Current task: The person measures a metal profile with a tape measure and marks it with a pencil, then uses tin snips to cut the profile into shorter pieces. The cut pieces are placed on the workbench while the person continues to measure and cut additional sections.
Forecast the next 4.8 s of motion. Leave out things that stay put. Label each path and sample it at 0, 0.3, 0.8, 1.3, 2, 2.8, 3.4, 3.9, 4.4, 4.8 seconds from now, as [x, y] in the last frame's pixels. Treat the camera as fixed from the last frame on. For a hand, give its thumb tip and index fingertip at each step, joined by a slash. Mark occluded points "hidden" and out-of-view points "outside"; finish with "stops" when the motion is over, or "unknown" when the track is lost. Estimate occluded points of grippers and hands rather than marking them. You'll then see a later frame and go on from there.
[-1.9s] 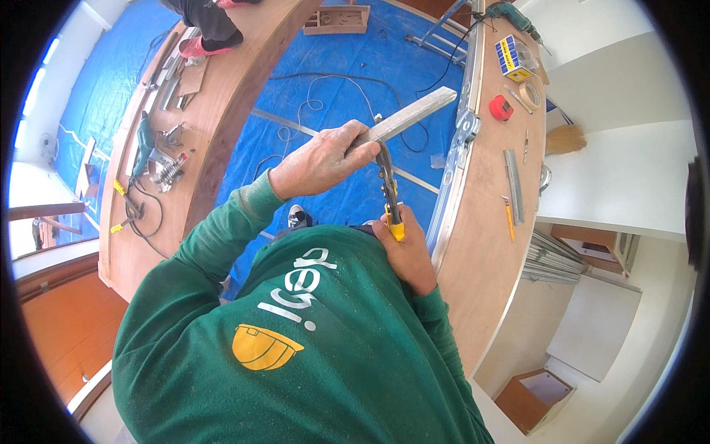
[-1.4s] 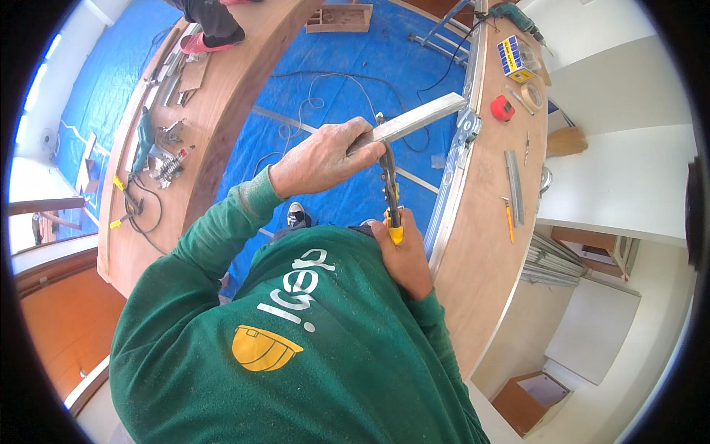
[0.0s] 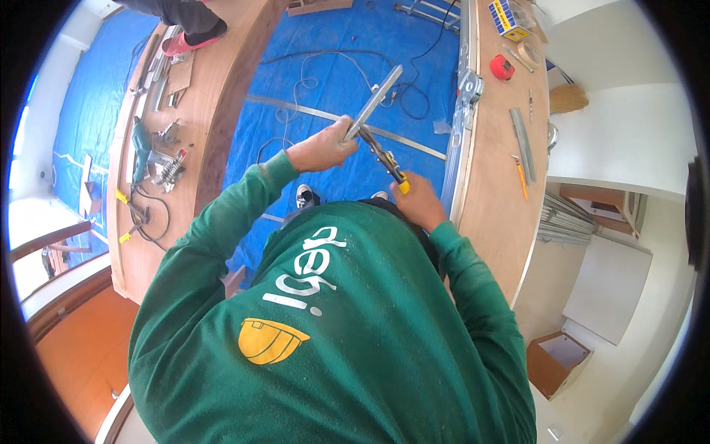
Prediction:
short metal profile piece: [373, 103] [371, 104] [366, 109] [367, 118] [424, 143] [445, 130] [426, 113] [456, 107] [463, 165] [444, 172]
yellow-handled tin snips: [388, 163] [384, 163] [392, 168] [420, 181] [492, 234] [511, 247] stops
left hand: [354, 142]/[352, 138] [348, 140]/[351, 135] [349, 148]/[352, 145] [346, 155]/[343, 151] [401, 173]/[395, 168] [441, 79]/[452, 83] [462, 72]/[452, 100] [451, 120]/[454, 113] [448, 186]/[448, 171] [433, 185]/[429, 179]
right hand: [393, 185]/[404, 186] [393, 197]/[397, 190] [403, 193]/[416, 185] [420, 206]/[436, 202] [475, 245]/[515, 238] [448, 149]/[441, 161] [422, 130]/[401, 132] [448, 129]/[431, 134] [446, 178]/[438, 178] [481, 197]/[479, 198]

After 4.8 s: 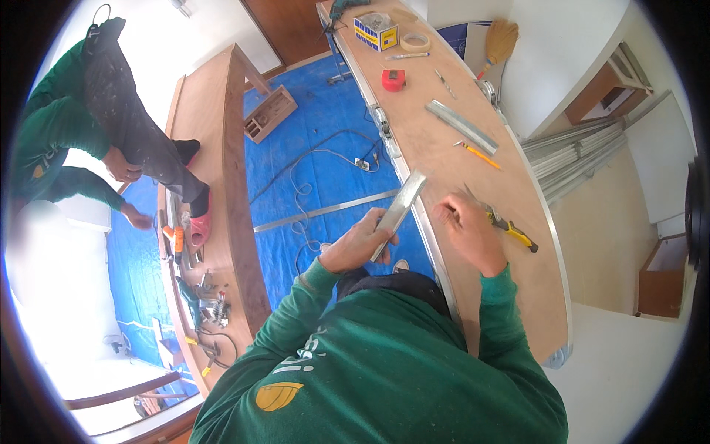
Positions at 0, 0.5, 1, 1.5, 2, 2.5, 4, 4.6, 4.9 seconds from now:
short metal profile piece: [398, 209] [408, 222] [395, 204] [339, 217] [324, 236] [323, 248] [338, 242] [322, 269] [315, 265]
left hand: [391, 227]/[393, 221] [404, 243]/[404, 233] [397, 237]/[398, 226] [357, 234]/[350, 218] [342, 250]/[334, 236] [340, 265]/[332, 248] [352, 260]/[350, 251] [338, 282]/[332, 272] [333, 284]/[328, 271]
right hand: [434, 208]/[439, 209] [417, 197]/[426, 196] [424, 175]/[431, 173] [428, 182]/[435, 178] [422, 180]/[429, 178] [415, 185]/[421, 184] [415, 183]/[422, 184] [414, 176]/[421, 176] [419, 170]/[425, 170]

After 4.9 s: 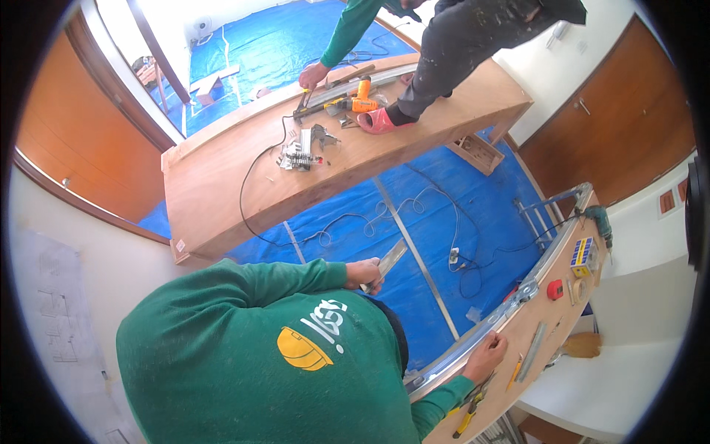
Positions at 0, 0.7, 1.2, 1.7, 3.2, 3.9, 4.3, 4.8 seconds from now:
short metal profile piece: [387, 262] [331, 258] [301, 266] [300, 260] hidden hidden hidden hidden
left hand: [375, 284]/[382, 274] [328, 273]/[330, 271] [293, 273]/[291, 268] [289, 279]/[289, 275] [298, 261]/[301, 251] unknown

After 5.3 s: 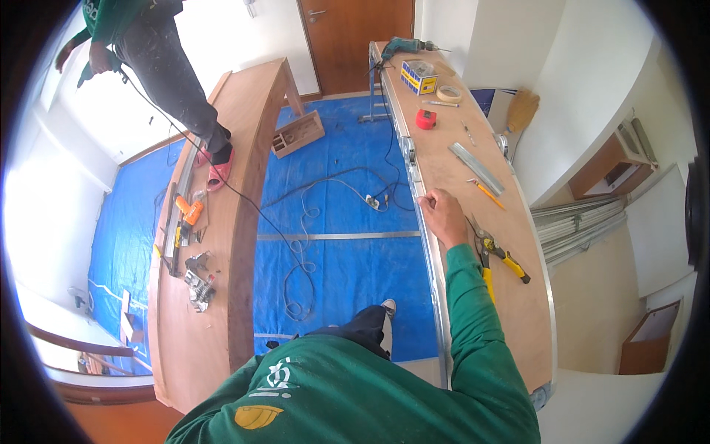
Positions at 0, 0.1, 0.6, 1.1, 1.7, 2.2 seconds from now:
right hand: [422, 199]/[429, 203] [422, 199]/[429, 203] [421, 199]/[428, 203] [420, 198]/[428, 203] [420, 199]/[429, 203] [480, 186]/[494, 171]

